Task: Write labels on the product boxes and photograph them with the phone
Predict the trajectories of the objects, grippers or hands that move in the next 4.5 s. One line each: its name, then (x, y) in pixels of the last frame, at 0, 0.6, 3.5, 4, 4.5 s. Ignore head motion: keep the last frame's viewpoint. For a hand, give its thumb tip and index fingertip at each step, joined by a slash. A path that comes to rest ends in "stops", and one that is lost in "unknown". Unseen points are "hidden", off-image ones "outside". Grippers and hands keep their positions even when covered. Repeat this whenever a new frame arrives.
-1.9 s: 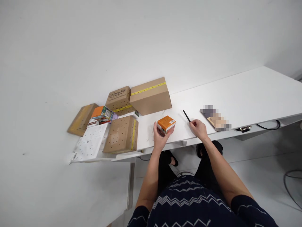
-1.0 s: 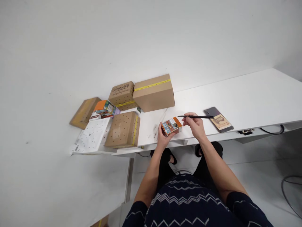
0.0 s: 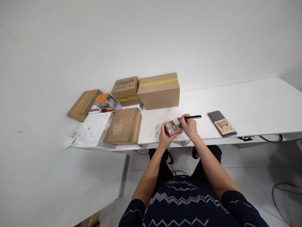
black pen: (191, 117) (203, 115) (196, 118) stops
smartphone with patterned back: (222, 124) (222, 124) (181, 138) (180, 139) (186, 137)
right hand: (182, 117)/(181, 119) (193, 113)/(191, 116) (188, 132)/(174, 131) (186, 132)/(171, 131) (193, 131)/(180, 131)

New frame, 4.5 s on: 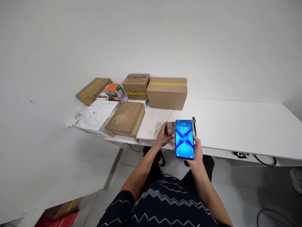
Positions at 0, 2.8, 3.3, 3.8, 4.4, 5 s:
small orange product box: (171, 128) (226, 107) stops
smartphone with patterned back: (184, 139) (214, 136) stops
large plain cardboard box with yellow tape: (167, 93) (174, 121) stops
left hand: (176, 136)/(168, 122) (146, 134)/(149, 133) (146, 121)/(147, 118) (149, 132)/(147, 125) (137, 125)/(143, 125) (149, 135)/(146, 130)
right hand: (192, 135)/(180, 132) (191, 142)/(192, 134) (196, 142)/(194, 135) (199, 135)/(193, 132) (204, 140)/(197, 135) (197, 136)/(193, 133)

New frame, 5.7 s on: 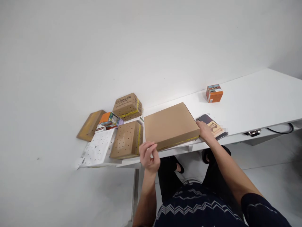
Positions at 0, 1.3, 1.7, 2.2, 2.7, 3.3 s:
black pen: hidden (188, 114) (188, 115) (186, 115) (186, 116) (207, 110)
left hand: (155, 148)/(156, 146) (182, 137)/(181, 130) stops
right hand: (196, 127)/(195, 126) (178, 120)/(179, 121) (178, 120)/(178, 122) (177, 120)/(177, 123) (177, 120)/(178, 124) (199, 116)/(201, 119)

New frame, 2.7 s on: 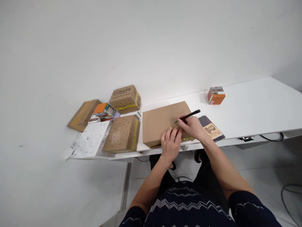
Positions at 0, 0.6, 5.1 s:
black pen: (188, 116) (210, 112) hidden
smartphone with patterned back: (212, 129) (212, 129) (194, 136)
right hand: (179, 120)/(178, 123) (201, 118)/(202, 121) (203, 131)/(185, 127)

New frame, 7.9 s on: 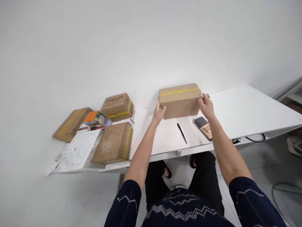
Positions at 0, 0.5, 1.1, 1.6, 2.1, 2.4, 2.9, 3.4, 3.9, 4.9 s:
large plain cardboard box with yellow tape: (180, 101) (186, 96) stops
flat dotted cardboard box with yellow tape: (113, 143) (113, 143) (113, 143) (118, 142) (122, 143) (137, 143) (159, 134) (159, 130) stops
left hand: (166, 106)/(160, 100) (174, 106)/(169, 99) (132, 138)/(128, 133) (112, 152)/(98, 150) unknown

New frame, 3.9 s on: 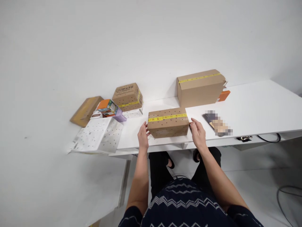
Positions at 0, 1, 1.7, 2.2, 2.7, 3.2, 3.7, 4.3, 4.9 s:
left hand: (144, 126)/(146, 123) (156, 120)/(153, 117) (155, 126)/(151, 121) (155, 137)/(150, 131) (152, 131)/(151, 129) (152, 133)/(151, 130) (153, 138)/(149, 131) (152, 141)/(150, 137) (153, 135)/(152, 130)
right hand: (192, 124)/(190, 120) (184, 118)/(186, 116) (184, 124)/(186, 117) (185, 134)/(186, 123) (187, 127)/(186, 126) (187, 129)/(187, 124) (186, 133)/(186, 125) (190, 135)/(188, 130) (192, 129)/(193, 132)

